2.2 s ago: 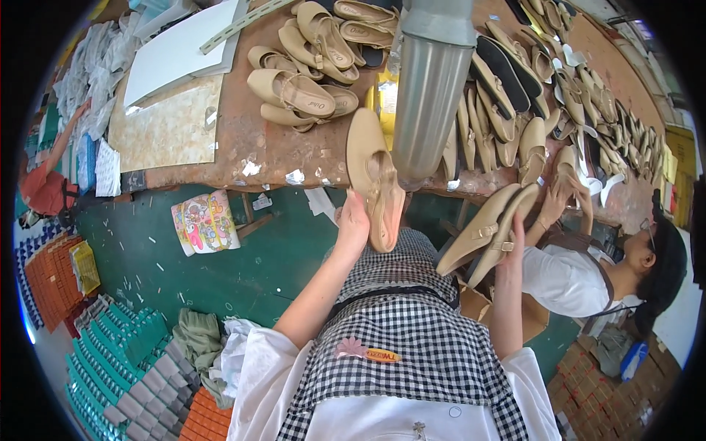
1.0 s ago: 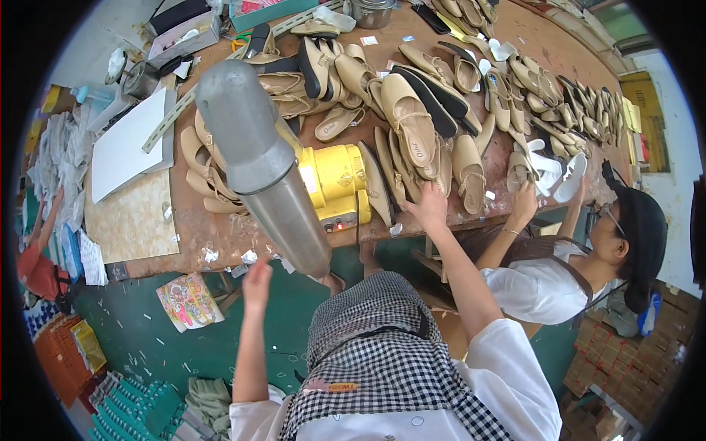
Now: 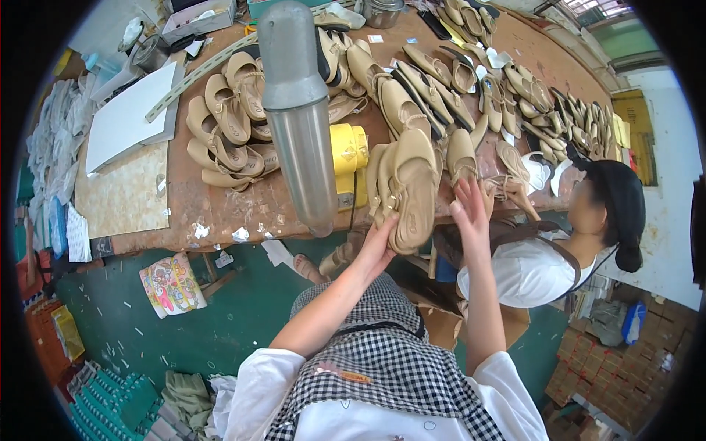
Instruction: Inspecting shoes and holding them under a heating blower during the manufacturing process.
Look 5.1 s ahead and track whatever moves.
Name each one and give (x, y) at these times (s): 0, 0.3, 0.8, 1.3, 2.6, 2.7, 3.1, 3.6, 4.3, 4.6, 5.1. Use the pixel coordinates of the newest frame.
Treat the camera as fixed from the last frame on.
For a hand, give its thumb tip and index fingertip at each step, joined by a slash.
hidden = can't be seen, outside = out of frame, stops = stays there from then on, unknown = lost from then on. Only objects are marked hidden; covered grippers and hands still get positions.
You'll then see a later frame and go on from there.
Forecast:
bunch of beige mule shoes: (404, 190) (395, 246) (337, 254) (325, 254) (314, 265) (317, 259) (295, 239) (346, 263) (355, 266) (292, 295) (185, 200)
left hand: (393, 215)/(402, 210) (354, 252)/(373, 251) (288, 258)/(316, 262) (284, 265)/(300, 261) (272, 273)/(295, 275) (279, 275)/(304, 276) (295, 264)/(280, 246) (314, 286)/(312, 266) (308, 287)/(305, 267) (289, 319)/(289, 298) (197, 226)/(167, 213)
right hand: (454, 203)/(471, 178) (422, 201)/(419, 185) (363, 232)/(354, 229) (356, 207)/(352, 197) (350, 206)/(346, 201) (371, 206)/(366, 198) (440, 216)/(431, 204) (370, 234)/(364, 226) (393, 240)/(386, 230) (320, 266)/(321, 248) (318, 329)/(316, 318)

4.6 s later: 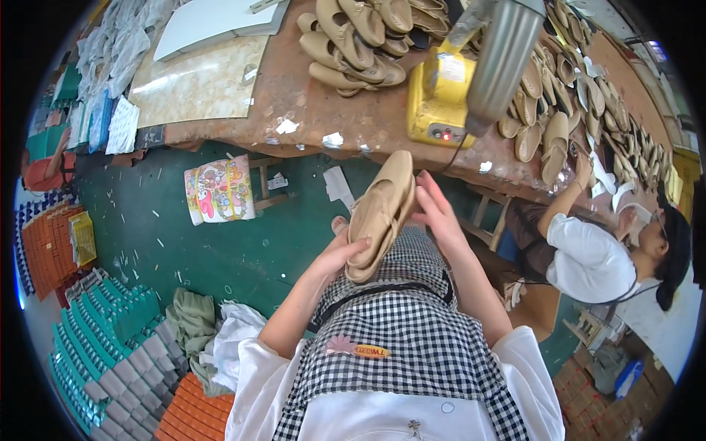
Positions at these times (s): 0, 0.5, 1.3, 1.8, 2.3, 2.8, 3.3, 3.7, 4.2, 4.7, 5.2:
bunch of beige mule shoes: (381, 215) (288, 84) hidden hidden (282, 50) stops
beige mule shoe: hidden (384, 200) (384, 200) (352, 228) (339, 221) (433, 158) (432, 163) (435, 196) (453, 169) (447, 181) (339, 83)
left hand: (369, 241)/(368, 222) (295, 113)/(256, 96) (355, 297)/(353, 298) (350, 286)/(348, 284) (315, 240)/(336, 225) (393, 156)/(434, 161) (384, 175)/(419, 179) (387, 169)/(403, 189) (404, 137)/(415, 158) (400, 155)/(412, 171) (287, 115)/(293, 118)
right hand: (423, 190)/(422, 176) (387, 264)/(387, 252) (386, 220)/(389, 215) (363, 224)/(360, 228) (416, 233)/(413, 222) (488, 211)/(487, 200) (499, 173)/(497, 164) (469, 167)/(456, 166) (515, 182)/(502, 171) (501, 190)/(487, 182) (504, 161)/(507, 148)

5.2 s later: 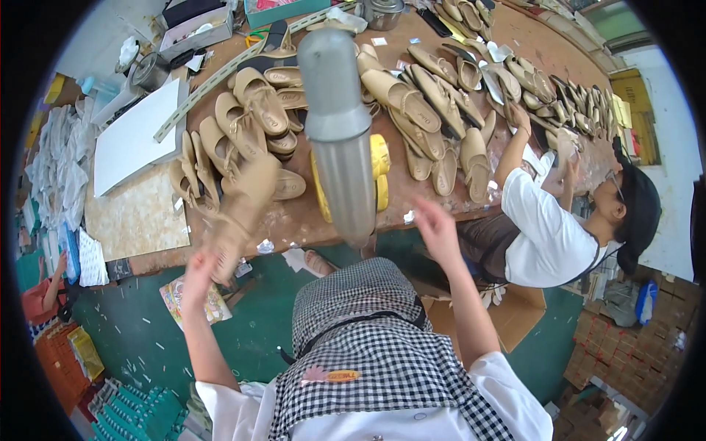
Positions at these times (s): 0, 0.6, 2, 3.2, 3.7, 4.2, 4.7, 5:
beige mule shoe: (243, 215) (222, 114) stops
bunch of beige mule shoes: (403, 101) (413, 164) (401, 258) (372, 267) (346, 258) (382, 266) (346, 289) (368, 277)
left hand: (216, 255)/(223, 251) (405, 256)/(404, 244) (389, 299)/(378, 264) (331, 284)/(328, 261) (282, 261)/(310, 262) (346, 283)/(342, 268) (324, 289)/(348, 293) (340, 274)/(375, 279)
right hand: (417, 217)/(417, 201) (416, 213)/(425, 212) (458, 228)/(464, 206) (428, 237)/(431, 214) (391, 233)/(393, 228) (417, 260)/(414, 244) (382, 250)/(378, 227) (406, 235)/(402, 217)

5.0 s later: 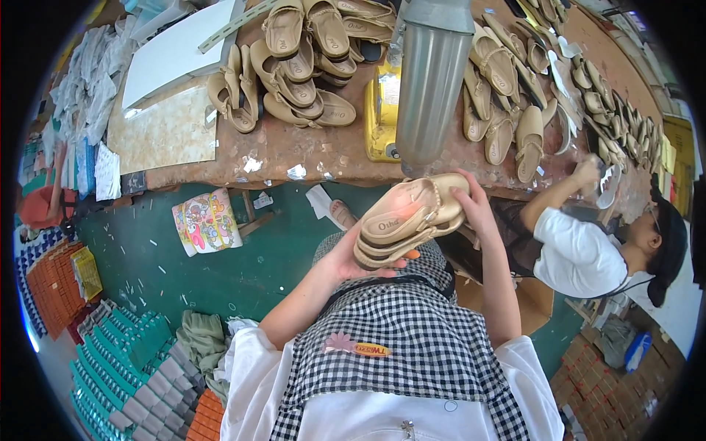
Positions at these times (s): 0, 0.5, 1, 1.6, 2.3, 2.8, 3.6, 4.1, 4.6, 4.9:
bunch of beige mule shoes: (408, 220) (386, 216) (419, 225) (343, 164) (408, 215) (317, 29) (335, 54) (346, 70) stops
bunch of beige mule shoes: hidden hidden hidden hidden (489, 53) (489, 53) (467, 115) (479, 131) (426, 223) (392, 220)
left hand: (376, 212)/(413, 226) (355, 212)/(381, 220) (394, 242)/(386, 209) (337, 178)/(342, 163) (387, 236)/(377, 210) (313, 83)/(284, 68) (418, 246)/(414, 229) (449, 243)/(442, 225) (392, 256)/(383, 223) (358, 248)/(350, 213)
right hand: (453, 189)/(452, 171) (547, 189)/(542, 176) (449, 185)/(444, 174) (527, 203)/(513, 191) (448, 179)/(457, 166) (486, 158)/(486, 147) (466, 158)/(468, 160) (476, 165)/(478, 161) (478, 202)/(470, 188) (451, 185)/(434, 181)

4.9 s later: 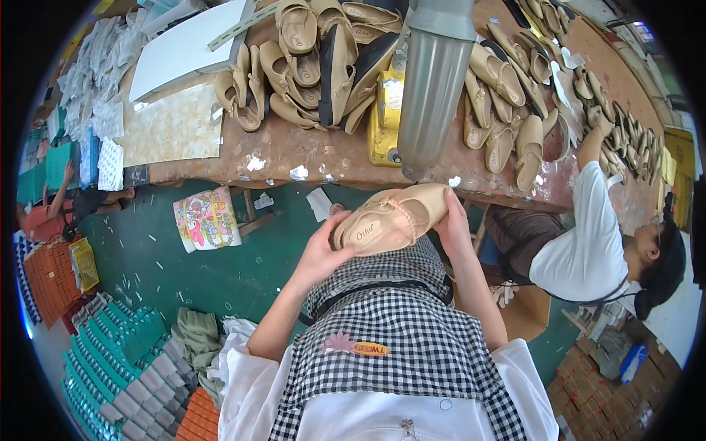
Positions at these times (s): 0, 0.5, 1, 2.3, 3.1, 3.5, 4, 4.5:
bunch of beige mule shoes: (392, 220) (406, 201) (407, 213) (399, 225) (363, 119) (415, 218) (304, 24) (318, 28)
bunch of beige mule shoes: hidden hidden hidden hidden (495, 73) (495, 73) (495, 73) (500, 110)
left hand: (356, 249)/(350, 215) (365, 225)/(360, 192) (366, 242)/(364, 202) (351, 230)/(364, 233) (333, 149)/(354, 130) (381, 223)/(380, 199) (295, 60)/(285, 57) (383, 242)/(380, 233)
right hand: (451, 191)/(434, 186) (466, 183)/(451, 177) (481, 197)/(468, 181) (457, 205)/(457, 184) (545, 199)/(547, 185) (475, 207)/(483, 184) (505, 147)/(505, 134) (478, 138)/(482, 140)

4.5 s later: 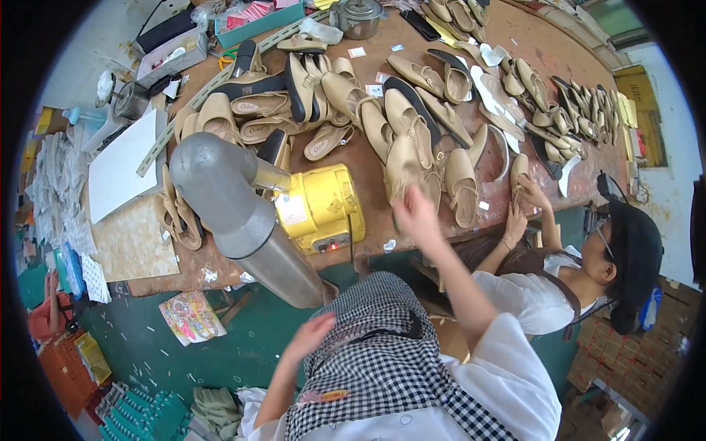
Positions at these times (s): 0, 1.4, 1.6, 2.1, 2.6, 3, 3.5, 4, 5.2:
bunch of beige mule shoes: (408, 171) (386, 251) (382, 269) (345, 340) (316, 318) (341, 305) (325, 320) (326, 317) (242, 303)
left hand: (334, 322)/(332, 311) (381, 288)/(374, 276) (378, 301)/(369, 282) (329, 344)/(326, 319) (273, 317)/(290, 309) (291, 296)/(314, 286) (304, 313)/(304, 296) (319, 316)/(338, 315) (254, 311)/(252, 296)
right hand: (397, 201)/(403, 199) (405, 243)/(404, 238) (398, 280)/(402, 266) (393, 283)/(378, 270) (370, 266)/(357, 264) (401, 254)/(386, 249) (369, 270)/(364, 267) (391, 259)/(388, 248) (406, 239)/(408, 226)

